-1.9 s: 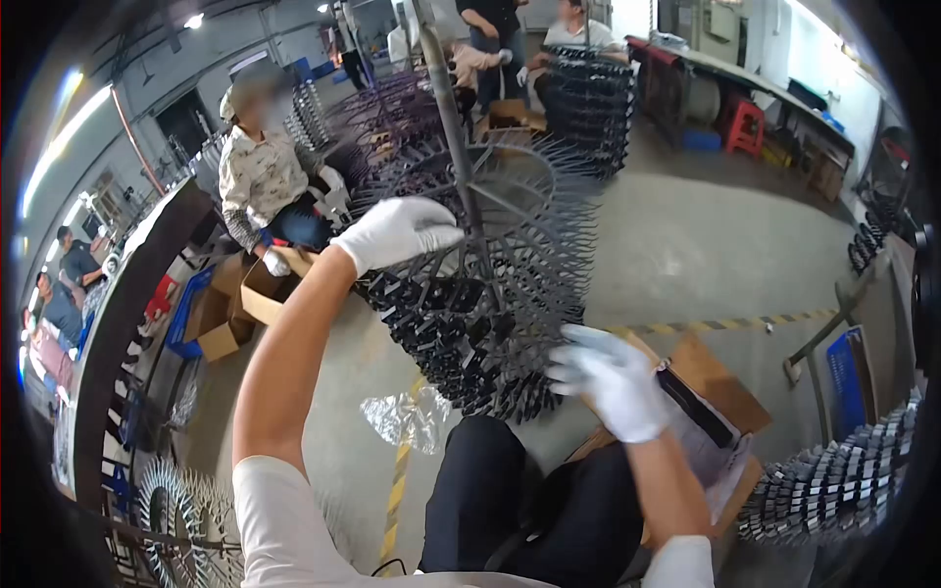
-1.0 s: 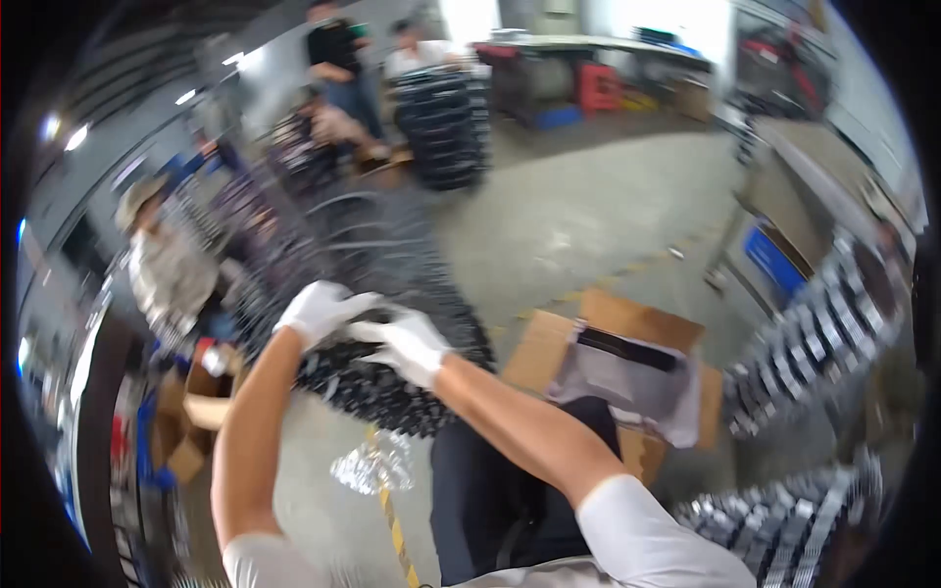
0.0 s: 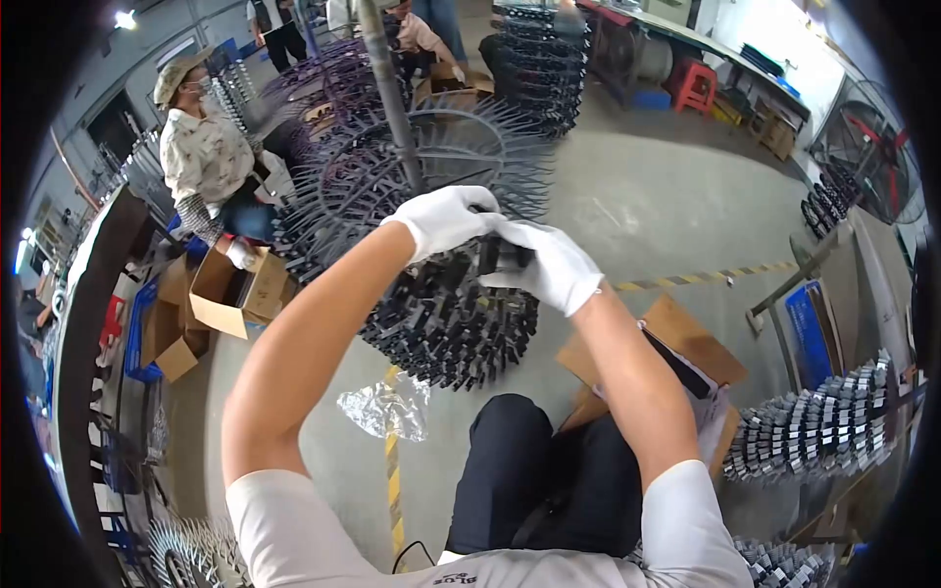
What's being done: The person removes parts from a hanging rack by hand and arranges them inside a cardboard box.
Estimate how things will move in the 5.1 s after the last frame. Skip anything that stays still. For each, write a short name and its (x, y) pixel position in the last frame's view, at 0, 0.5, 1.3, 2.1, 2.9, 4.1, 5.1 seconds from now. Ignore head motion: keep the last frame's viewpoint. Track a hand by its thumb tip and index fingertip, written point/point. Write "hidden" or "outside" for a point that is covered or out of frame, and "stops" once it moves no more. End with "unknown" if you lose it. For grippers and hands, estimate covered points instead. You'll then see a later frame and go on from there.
round spiked metal hanging rack: (429, 235) (433, 228) (423, 240) (421, 240) (427, 264) stops
stack of small black parts: (507, 256) (477, 267) (537, 274) (523, 283) (536, 307) (578, 383) (699, 406)
left hand: (500, 222)/(493, 221) (483, 234)/(482, 234) (529, 314)/(531, 273) (495, 305)/(493, 253) (487, 364)/(500, 342) (581, 407)/(593, 356) (661, 407)/(670, 389)
right hand: (503, 237)/(488, 228) (473, 245)/(474, 232) (544, 250)/(533, 248) (525, 259)/(513, 254) (533, 285)/(530, 273) (590, 372)/(575, 356) (692, 406)/(690, 414)

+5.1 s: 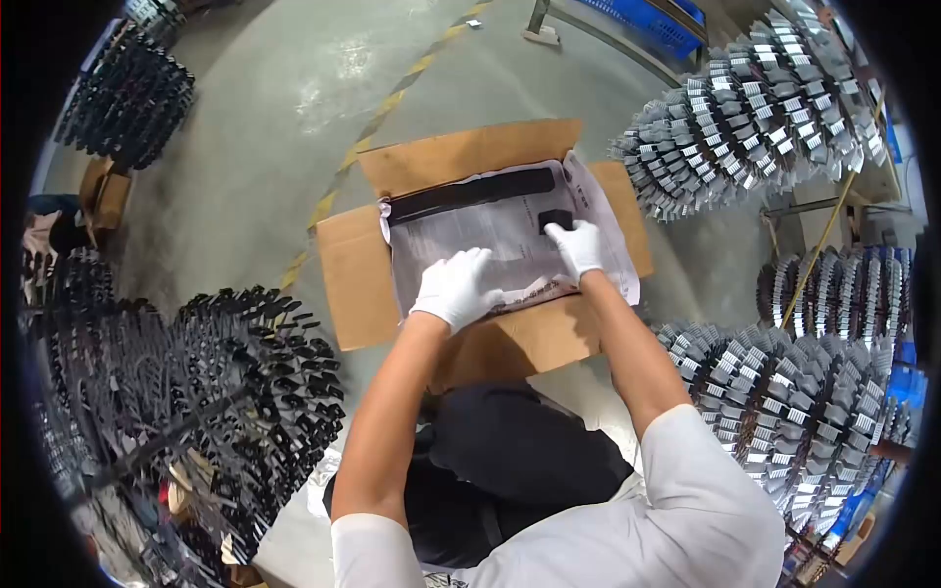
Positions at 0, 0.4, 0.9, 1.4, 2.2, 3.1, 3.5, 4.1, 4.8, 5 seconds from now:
stack of small black parts: (554, 220) (562, 192) (432, 233) (399, 232) (402, 232) (402, 232) (395, 235) stops
small bunch of black parts: hidden hidden hidden hidden hidden hidden (532, 211) (564, 180) (556, 177) (555, 178)
left hand: (498, 294)/(489, 254) (515, 325)/(513, 288) (489, 351)/(491, 317) (410, 382)/(405, 349) (428, 284)/(425, 260) (413, 275)/(402, 256) stops
right hand: (546, 225)/(554, 230) (555, 198)/(573, 204) (426, 244)/(454, 238) (383, 237)/(398, 240) (398, 237)/(401, 239) (408, 231)/(420, 229) (529, 211)/(538, 223) (558, 183)/(564, 179) (542, 195)/(542, 191) (415, 247)/(419, 239)

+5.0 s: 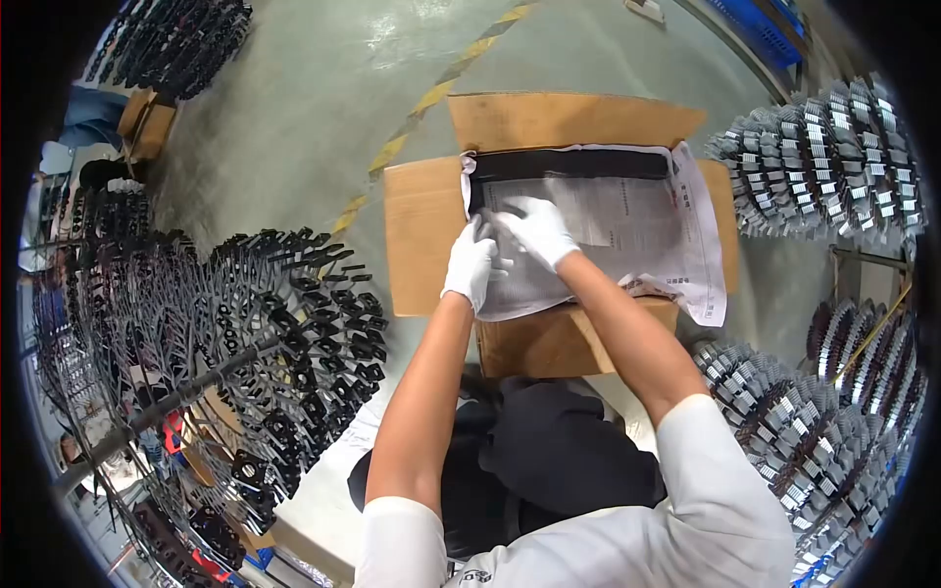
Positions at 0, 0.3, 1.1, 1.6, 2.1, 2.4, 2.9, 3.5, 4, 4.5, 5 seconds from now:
left hand: (493, 250)/(478, 218) (493, 250)/(486, 217) (492, 248)/(475, 215) (492, 248)/(477, 214) (491, 249)/(477, 215) (492, 249)/(478, 215) (523, 288)/(532, 250) (522, 294)/(533, 253) (479, 241)/(457, 203) (455, 246)/(435, 209) (453, 252)/(432, 215)
right hand: (499, 214)/(503, 205) (478, 206)/(477, 202) (676, 197)/(673, 198) (667, 187)/(667, 184) (663, 193)/(665, 184) (669, 180)/(668, 171) (671, 179)/(672, 172) (665, 172)/(664, 167) (524, 217)/(521, 211) (474, 209)/(476, 212) (550, 205)/(548, 205)

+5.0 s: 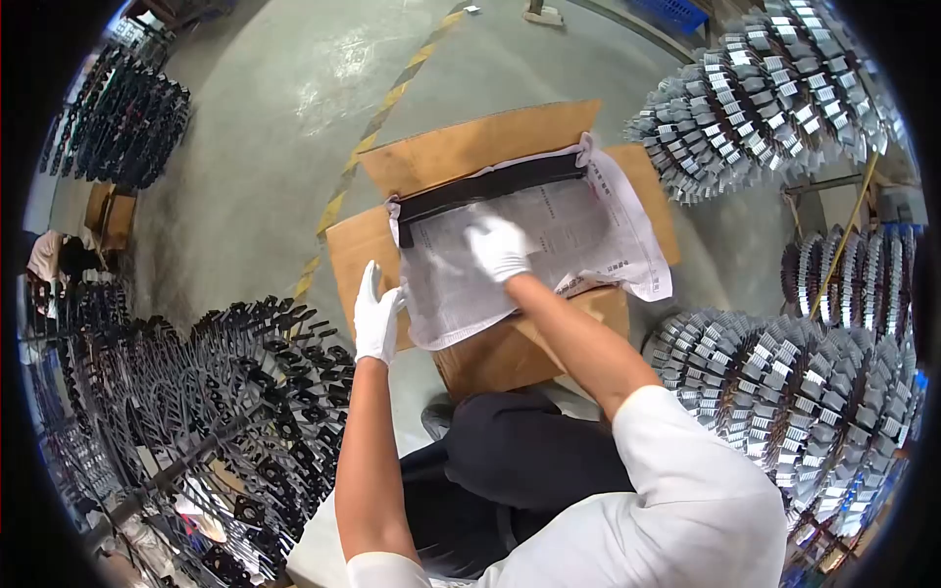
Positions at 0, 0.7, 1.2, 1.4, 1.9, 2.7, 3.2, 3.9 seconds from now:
left hand: (394, 291)/(371, 262) (475, 302)/(473, 279) (477, 303)/(473, 278) (477, 305)/(473, 278) (477, 302)/(473, 278) (475, 304)/(472, 278) (454, 292)/(440, 268) (435, 288)/(420, 266)
right hand: (472, 228)/(472, 229) (592, 140)/(599, 151) (579, 177)/(586, 171) (579, 174)/(585, 168) (587, 175)/(594, 171) (585, 164)/(581, 156) (438, 244)/(441, 233) (477, 228)/(476, 229)

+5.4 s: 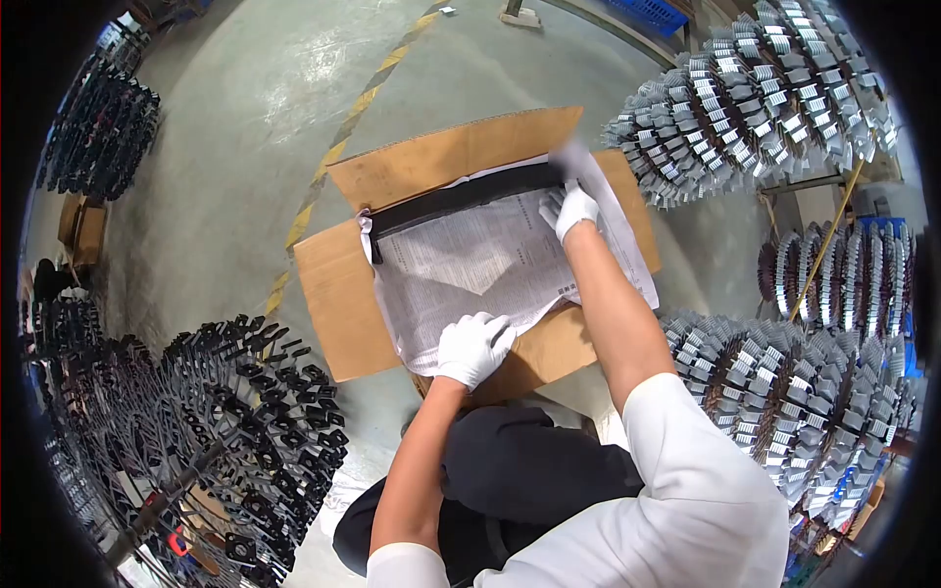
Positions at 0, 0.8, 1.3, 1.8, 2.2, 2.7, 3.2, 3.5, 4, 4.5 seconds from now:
round spiked metal hanging rack: (206, 453) (206, 453) (206, 453) (206, 453) (206, 453) (206, 453) (178, 441) (175, 438) (178, 448) (181, 470)
left hand: (511, 335)/(505, 323) (512, 339)/(503, 336) (511, 337)/(501, 336) (481, 351)/(474, 345) (415, 420)/(412, 401) outside unknown
right hand: (570, 176)/(559, 186) (566, 178)/(567, 177) (560, 171)/(555, 164) (380, 253)/(382, 257) (366, 244)/(373, 248) (365, 262)/(367, 269) outside outside outside/(191, 584) unknown

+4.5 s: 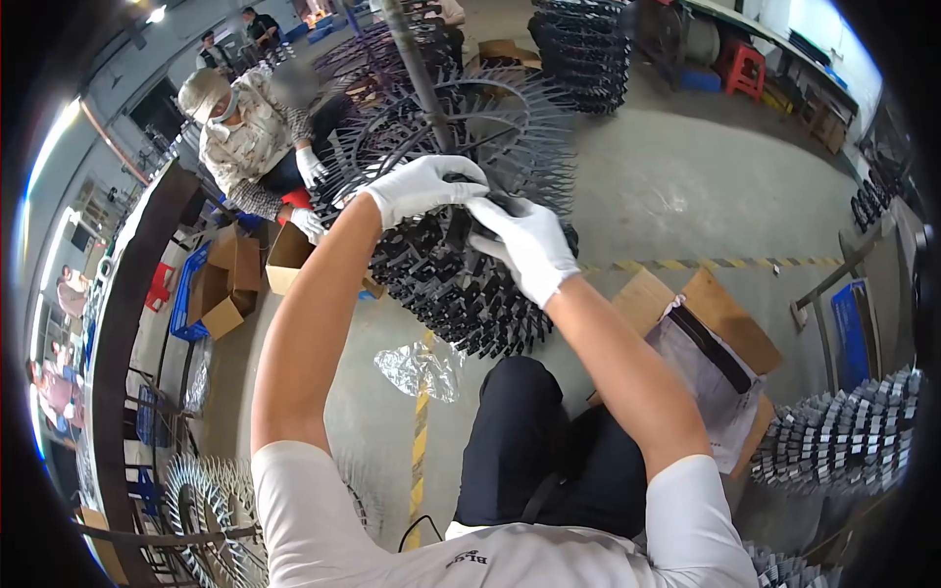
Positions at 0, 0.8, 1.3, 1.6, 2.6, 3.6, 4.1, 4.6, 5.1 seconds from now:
stack of small black parts: (493, 218) (527, 245) (534, 270) (503, 259) (541, 317) (674, 334) (669, 322) (669, 322) (673, 315)
left hand: (484, 192)/(479, 190) (505, 300)/(512, 277) (480, 282)/(491, 279) (463, 289)/(474, 285) (532, 335)/(534, 294) (639, 361)/(646, 335) (625, 359)/(628, 346) (627, 363)/(633, 352) (610, 328)/(612, 315)
right hand: (477, 199)/(473, 195) (528, 220)/(516, 223) (527, 245)/(524, 246) (496, 234)/(494, 236) (533, 307)/(523, 294) (672, 329)/(672, 342) (667, 321)/(661, 329) (662, 318)/(660, 333) (664, 313)/(662, 318)

